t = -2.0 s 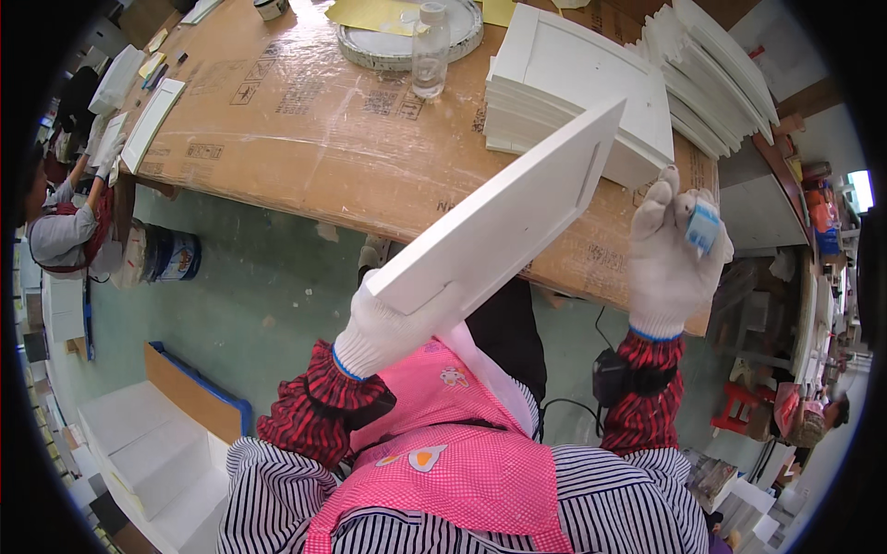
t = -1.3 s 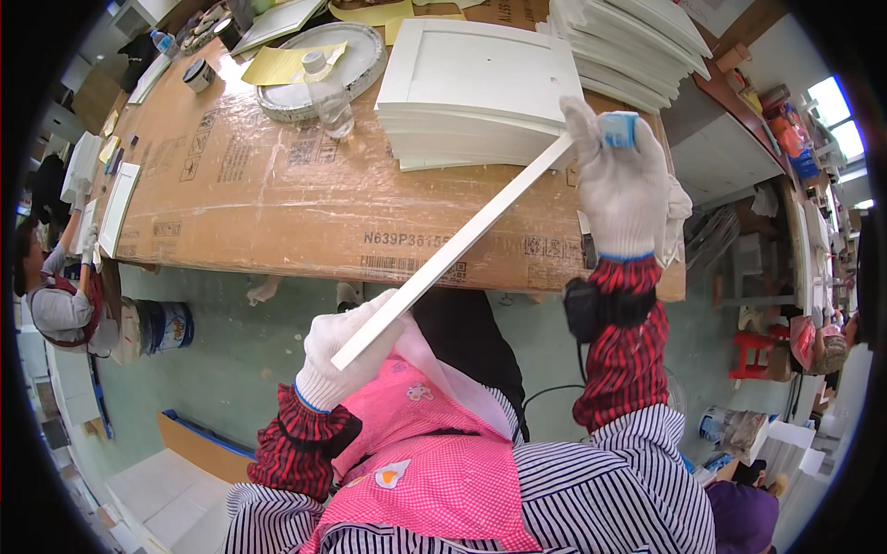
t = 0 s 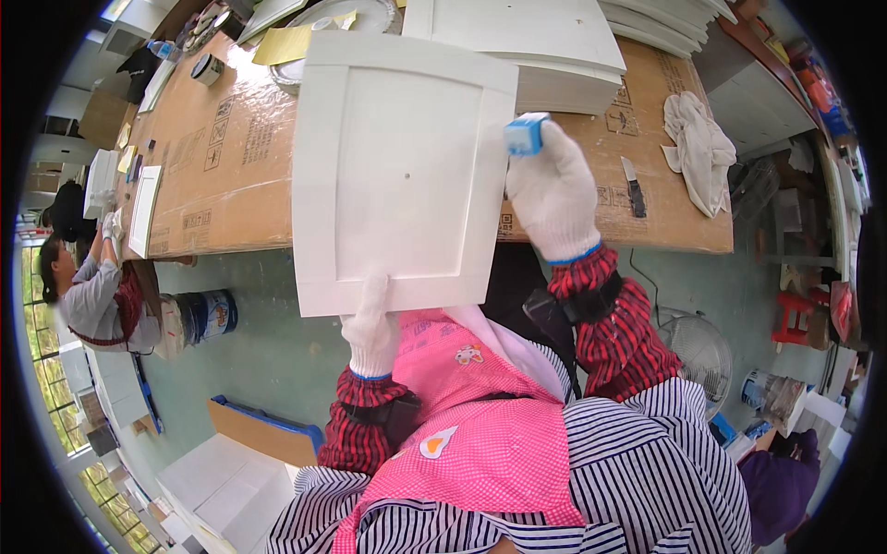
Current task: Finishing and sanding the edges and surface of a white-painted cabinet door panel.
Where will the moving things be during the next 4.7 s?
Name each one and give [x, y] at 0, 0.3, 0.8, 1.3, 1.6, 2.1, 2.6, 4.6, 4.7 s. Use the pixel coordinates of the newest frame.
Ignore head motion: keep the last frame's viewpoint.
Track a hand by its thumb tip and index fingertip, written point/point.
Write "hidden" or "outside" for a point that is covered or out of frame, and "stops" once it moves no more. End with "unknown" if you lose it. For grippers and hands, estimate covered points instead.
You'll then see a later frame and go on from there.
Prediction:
white cabinet door panel: [405, 176] [312, 141] [323, 160] [345, 218] [309, 210] [394, 257] [432, 271] [383, 257] [386, 258]
small blue putty container: [524, 136] [431, 322] [471, 223] [461, 178] [443, 372] [621, 150] [574, 252] [552, 130] [552, 130]
clear plastic bottle: [343, 62] [343, 62] [343, 62] [343, 62] [343, 62] [343, 62] [343, 62] [343, 62] [350, 45]
left hand: [373, 277]/[360, 256] [304, 240]/[310, 220] [390, 271]/[386, 250] [345, 282]/[323, 257] [317, 275]/[312, 256] [382, 289]/[373, 263] [370, 293]/[364, 271] [345, 280]/[344, 283] [346, 280]/[345, 282]
right hand: [546, 130]/[523, 128] [438, 301]/[407, 272] [508, 204]/[472, 192] [476, 162]/[441, 151] [446, 357]/[418, 349] [640, 141]/[596, 142] [593, 236]/[572, 240] [353, 87]/[402, 49] [354, 79]/[396, 46]

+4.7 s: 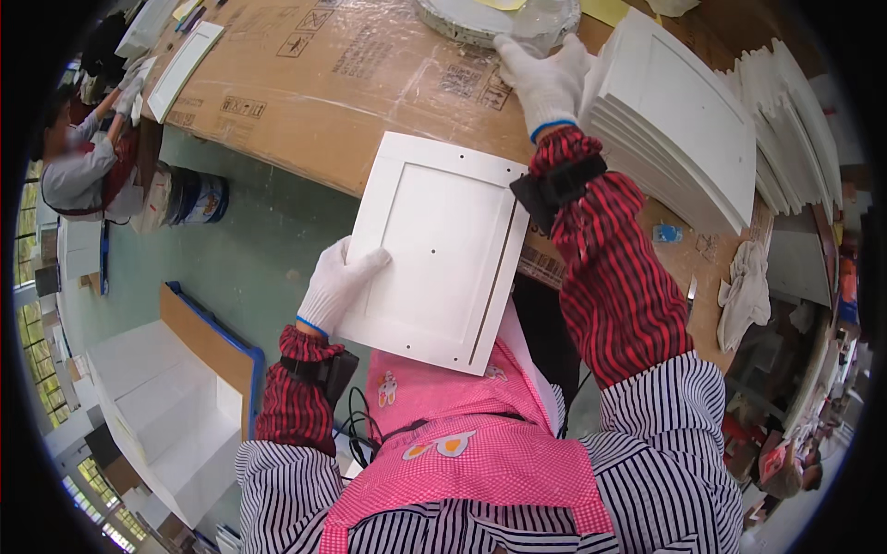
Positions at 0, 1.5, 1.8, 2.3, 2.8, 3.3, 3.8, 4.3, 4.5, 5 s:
white cabinet door panel: [434, 252] [448, 259] [444, 260] [460, 267] [484, 280] [474, 269] [471, 273] stops
clear plastic bottle: [541, 25] [571, 221] [572, 215] [516, 75] [504, 101] stops
black-handled scraper knife: [690, 295] [690, 295] [690, 295] [690, 295] [688, 293] [596, 247] [596, 250] [591, 254] stops
left hand: [384, 259]/[376, 255] [395, 263]/[379, 248] [393, 262]/[385, 250] [412, 269]/[407, 261] [439, 277]/[433, 270] [437, 263]/[426, 254] [434, 265]/[425, 255] stops
right hand: [498, 50]/[554, 43] [591, 235]/[602, 215] [583, 232]/[597, 203] [479, 92]/[528, 58] [683, 286]/[692, 293] [602, 253]/[603, 238] [596, 260]/[597, 246] [591, 269]/[592, 253] [591, 277]/[588, 259] [594, 280]/[588, 259]

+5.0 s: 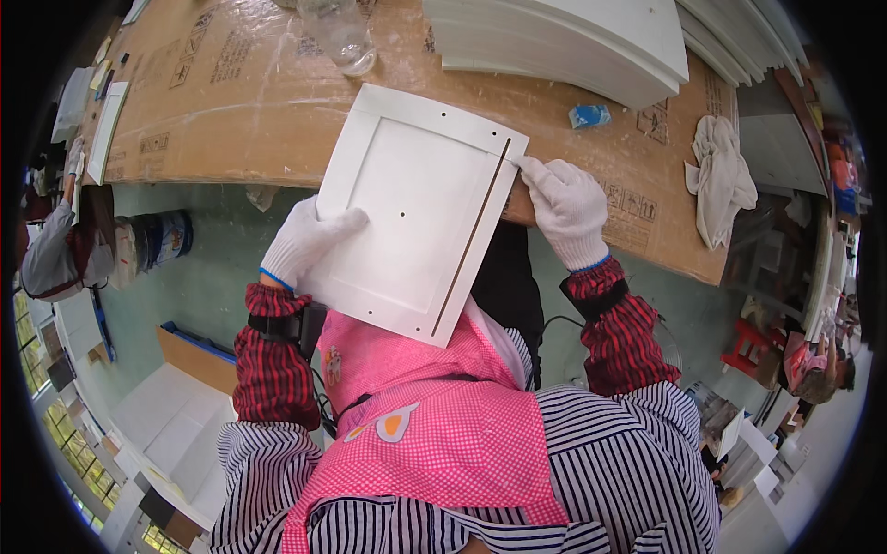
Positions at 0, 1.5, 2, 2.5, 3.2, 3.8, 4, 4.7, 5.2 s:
black-handled scraper knife: [516, 162] [514, 174] [520, 161] [507, 178] [506, 172] [466, 260] [471, 232] [455, 279] [460, 269]
right hand: [534, 187]/[517, 165] [528, 192]/[519, 176] [530, 188]/[520, 169] [525, 194]/[513, 177] [522, 199]/[507, 182] [492, 265]/[470, 252] [485, 258]/[469, 242] [474, 292]/[451, 272] [472, 290]/[452, 274]

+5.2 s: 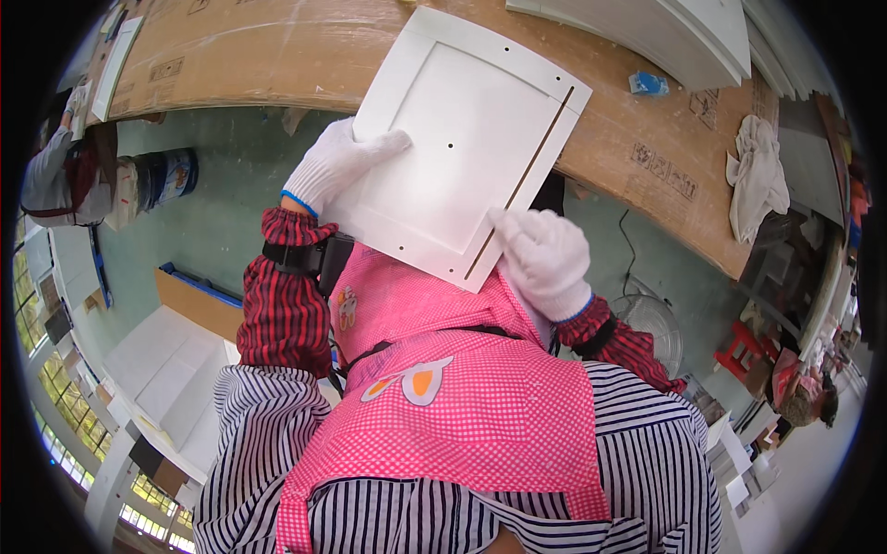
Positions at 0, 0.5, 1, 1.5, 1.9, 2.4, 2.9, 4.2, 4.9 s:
white cabinet door panel: [450, 147] [453, 146] [452, 146] [453, 147] [458, 146] [450, 146] [439, 149] [483, 164] [487, 162]
black-handled scraper knife: [495, 216] [470, 254] [472, 251] [551, 106] [561, 96] [558, 101] [676, 143] stops
white cloth rag: [757, 176] [757, 176] [757, 176] [757, 176] [757, 176] [757, 176] [754, 149] [546, 191] [589, 128]
left hand: [402, 138]/[392, 138] [406, 137]/[395, 138] [405, 139]/[395, 138] [406, 140]/[396, 138] [408, 138]/[398, 137] [403, 139]/[393, 140] [397, 144]/[396, 137] [439, 162]/[433, 153] [444, 158]/[436, 150]
right hand: [512, 238]/[494, 218] [495, 264]/[479, 246] [491, 267]/[475, 248] [549, 132]/[542, 119] [567, 121]/[558, 104] [565, 120]/[562, 105] [747, 135]/[758, 130] [539, 177]/[552, 171] [587, 112]/[601, 117]

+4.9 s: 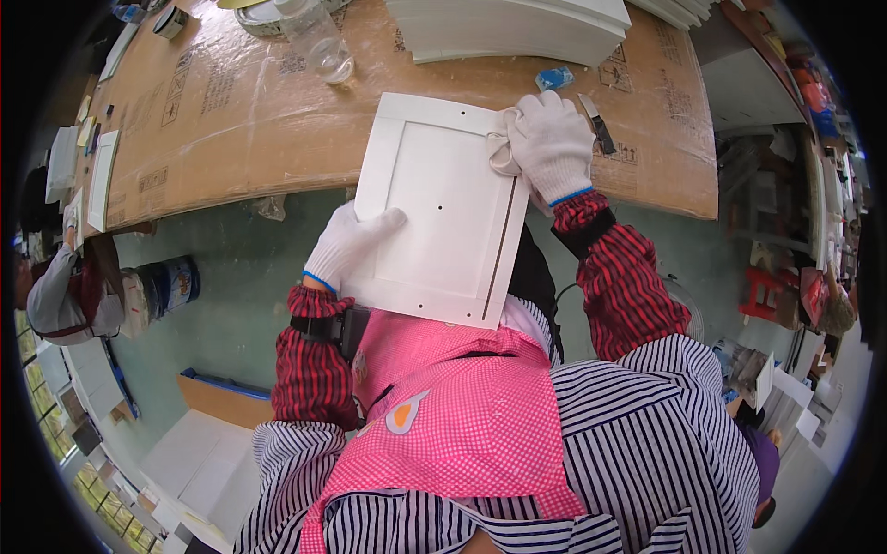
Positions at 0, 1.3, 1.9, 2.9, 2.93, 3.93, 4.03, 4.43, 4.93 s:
black-handled scraper knife: [597, 125] [597, 125] [597, 125] [531, 134] [532, 135] [522, 140] [519, 140] [521, 151] [519, 149]
white cloth rag: [510, 145] [514, 156] [573, 243] [642, 118] stops
left hand: [400, 217]/[394, 212] [395, 219]/[389, 215] [388, 213]/[385, 213] [477, 114]/[467, 84] [484, 114]/[475, 82] unknown
right hand: [507, 132]/[521, 131] [516, 147]/[527, 140] [573, 245]/[581, 235] [547, 145]/[542, 129] [540, 152]/[533, 135] [539, 164]/[527, 144] [539, 165]/[528, 146] stops

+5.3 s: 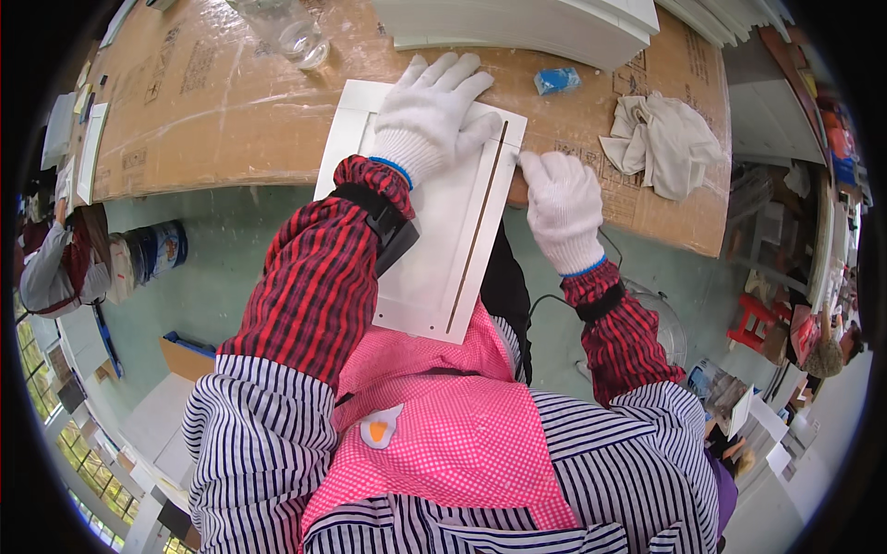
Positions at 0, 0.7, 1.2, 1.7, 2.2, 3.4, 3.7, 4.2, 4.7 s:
white cabinet door panel: [428, 216] [426, 216] [413, 208] [399, 201] [405, 197] [377, 202] [391, 198] [395, 191] [382, 159]
black-handled scraper knife: [516, 157] [518, 143] [508, 184] hidden hidden hidden hidden hidden hidden
small pink sandpaper piece: hidden hidden hidden [582, 107] [572, 114] [536, 239] [485, 217] [437, 314] [473, 230]
right hand: [533, 178]/[527, 162] [532, 162]/[528, 146] [522, 203]/[516, 186] [581, 113]/[577, 109] [571, 120]/[572, 103] [537, 253]/[544, 229] [499, 234]/[489, 216] [463, 325]/[439, 311] [487, 247]/[476, 229]

